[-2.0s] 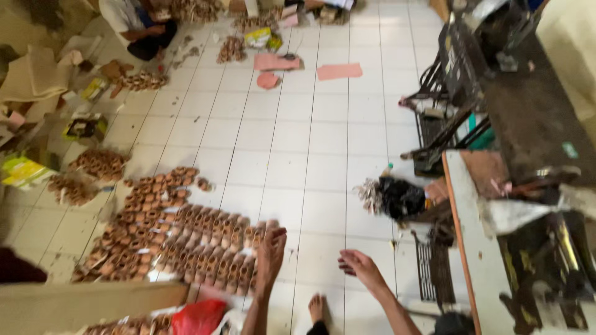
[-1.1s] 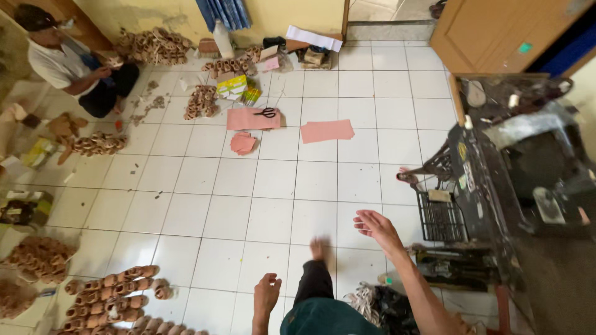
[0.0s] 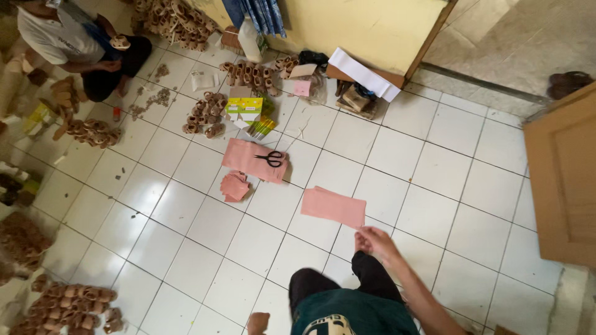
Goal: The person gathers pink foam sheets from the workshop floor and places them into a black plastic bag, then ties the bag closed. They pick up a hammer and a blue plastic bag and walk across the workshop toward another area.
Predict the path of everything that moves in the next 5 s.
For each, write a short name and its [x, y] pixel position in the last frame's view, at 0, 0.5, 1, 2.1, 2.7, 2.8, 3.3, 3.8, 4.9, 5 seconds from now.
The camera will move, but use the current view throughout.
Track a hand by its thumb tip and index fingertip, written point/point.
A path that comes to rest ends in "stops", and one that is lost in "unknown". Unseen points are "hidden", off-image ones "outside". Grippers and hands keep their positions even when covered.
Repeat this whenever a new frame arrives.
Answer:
pink foam sheets: [333, 207] [333, 207] [333, 207] [333, 207] [333, 228] [331, 234] [303, 272] [315, 271] [296, 244] [297, 240]
left hand: [268, 299]/[264, 303] [295, 248]/[293, 248] [297, 251]/[295, 256] [335, 231]/[332, 241] [334, 224]/[335, 237] [331, 229]/[334, 238] [317, 273]/[307, 280] [320, 266]/[313, 271] [315, 246]/[308, 246] [314, 246]/[306, 246]
right hand: [362, 230]/[358, 233] [354, 196]/[351, 200] [349, 158]/[350, 164] [325, 207]/[327, 206] [331, 237]/[333, 230] [333, 241]/[332, 236] [294, 265]/[288, 269] [311, 260]/[306, 266] [299, 229]/[296, 232] [294, 224]/[290, 227]

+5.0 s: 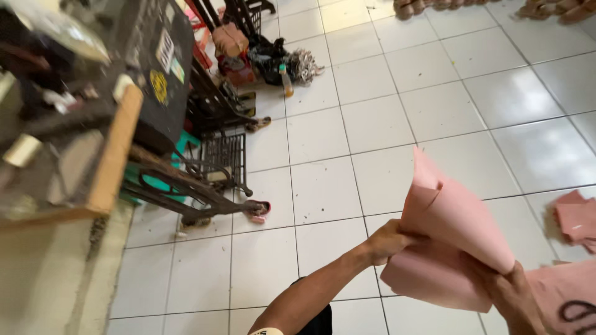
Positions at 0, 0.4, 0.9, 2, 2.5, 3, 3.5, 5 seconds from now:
pink foam sheets: [447, 237] [491, 198] outside outside outside outside outside outside
left hand: [423, 242]/[432, 234] [452, 194]/[438, 179] outside outside outside outside outside outside
right hand: [475, 260]/[473, 252] [528, 221]/[521, 204] outside outside outside outside outside outside

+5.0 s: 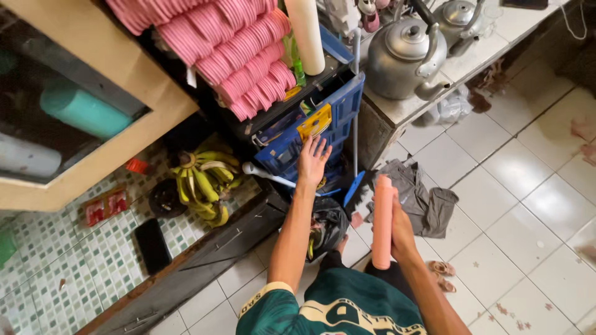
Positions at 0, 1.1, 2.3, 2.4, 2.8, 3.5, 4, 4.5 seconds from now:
pink foam sheets: [382, 221] [365, 217] [348, 232] [342, 232] [315, 233] [319, 242] [311, 235] [276, 178]
blue plastic drawer with yellow handle: [312, 128] [345, 185] [327, 192] [323, 192] [301, 194] [308, 206] [301, 199] [277, 144]
stack of books with purple cover: hidden [277, 154] [261, 172] [265, 168] [260, 187] [262, 179] [262, 179] hidden
left hand: [308, 131]/[314, 125] [313, 199]/[338, 166] [269, 174]/[265, 164] [291, 184]/[289, 167] [279, 144]/[284, 123] [293, 154]/[291, 147] [285, 160]/[284, 135] [251, 163]/[262, 139]
right hand: [398, 199]/[377, 202] [381, 193]/[359, 196] [358, 204]/[337, 207] [352, 204]/[333, 201] [326, 204]/[310, 206] [331, 215]/[312, 216] [325, 212]/[305, 213] [289, 154]/[274, 156]

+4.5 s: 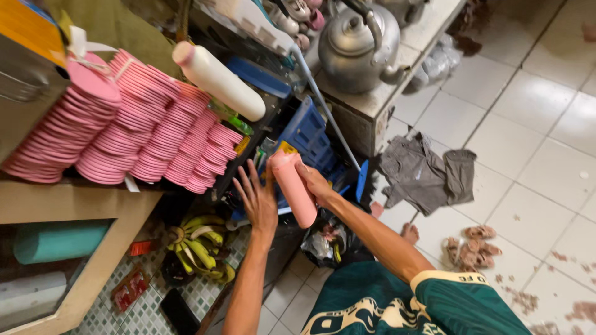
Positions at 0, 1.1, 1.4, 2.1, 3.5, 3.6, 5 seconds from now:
pink foam sheets: [293, 188] [398, 247] [389, 241] [375, 235] [377, 236] [376, 236] [344, 250]
black plastic bag: hidden hidden [297, 206] [297, 206] [297, 206] [297, 206] [311, 211]
blue plastic drawer with yellow handle: [284, 156] [275, 169] stops
blue plastic drawer with yellow handle: hidden [308, 175] [317, 192] [340, 211] [327, 218] stops
left hand: [265, 184]/[267, 159] [300, 173]/[307, 172] [320, 192]/[328, 191] [353, 215]/[358, 214] [322, 218]/[315, 201] [322, 215]/[311, 196] [298, 220]/[295, 209]
right hand: [299, 162]/[285, 167] [410, 222]/[390, 219] [400, 216]/[381, 213] [384, 210]/[365, 209] [387, 211]/[368, 207] [386, 212]/[367, 208] [344, 226]/[335, 233]

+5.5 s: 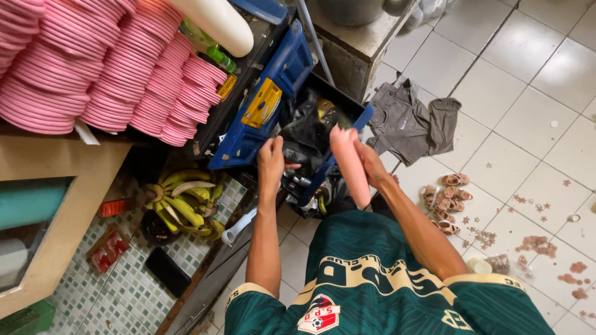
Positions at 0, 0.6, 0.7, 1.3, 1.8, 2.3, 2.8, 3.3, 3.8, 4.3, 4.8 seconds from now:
pink foam sheets: [350, 167] [360, 168] [358, 168] [315, 165] [336, 153] [394, 193] outside outside outside outside outside
black plastic bag: [305, 135] [317, 132] [316, 137] [294, 166] [361, 221] [438, 284] outside outside outside outside outside
blue plastic drawer with yellow handle: [335, 156] [335, 156] [335, 156] [342, 132] [312, 121] [352, 152] hidden hidden hidden hidden hidden
left hand: [280, 137]/[289, 147] [308, 157]/[296, 133] [317, 164]/[305, 138] [301, 172]/[292, 161] [297, 161]/[302, 154] [331, 148]/[335, 140] [520, 328]/[517, 323] outside outside outside outside
right hand: [356, 139]/[340, 143] [366, 146]/[336, 144] [362, 145]/[336, 145] [317, 143]/[307, 148] [337, 130]/[325, 140] [410, 177]/[398, 168] outside outside outside outside outside

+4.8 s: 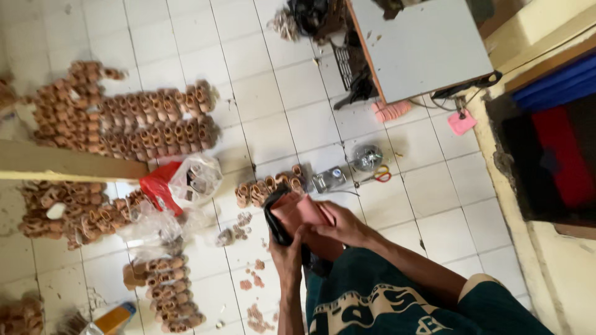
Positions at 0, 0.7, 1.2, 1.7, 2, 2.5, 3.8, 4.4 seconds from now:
pink foam sheets: [307, 223] [344, 176] [331, 158] [333, 160] [331, 159] [332, 159] [319, 196] [287, 99]
black plastic bag: [281, 223] [329, 189] [318, 165] [321, 169] [320, 169] [320, 169] [292, 205] [258, 107]
crumpled black plastic bag: [361, 90] [361, 90] [361, 91] [396, 78] [366, 81] [362, 75] [356, 81] [356, 81]
left hand: [304, 227]/[292, 224] [335, 177]/[327, 179] [326, 160]/[319, 161] [330, 162]/[318, 162] [329, 162]/[317, 162] [330, 162]/[317, 162] [312, 200]/[289, 199] [257, 106]/[262, 108]
right hand: [313, 229]/[311, 202] [366, 140]/[366, 132] [363, 87]/[364, 86] [411, 79]/[400, 74] [372, 81]/[373, 79] [359, 80]/[358, 75] [325, 176]/[314, 174] [288, 87]/[281, 88]

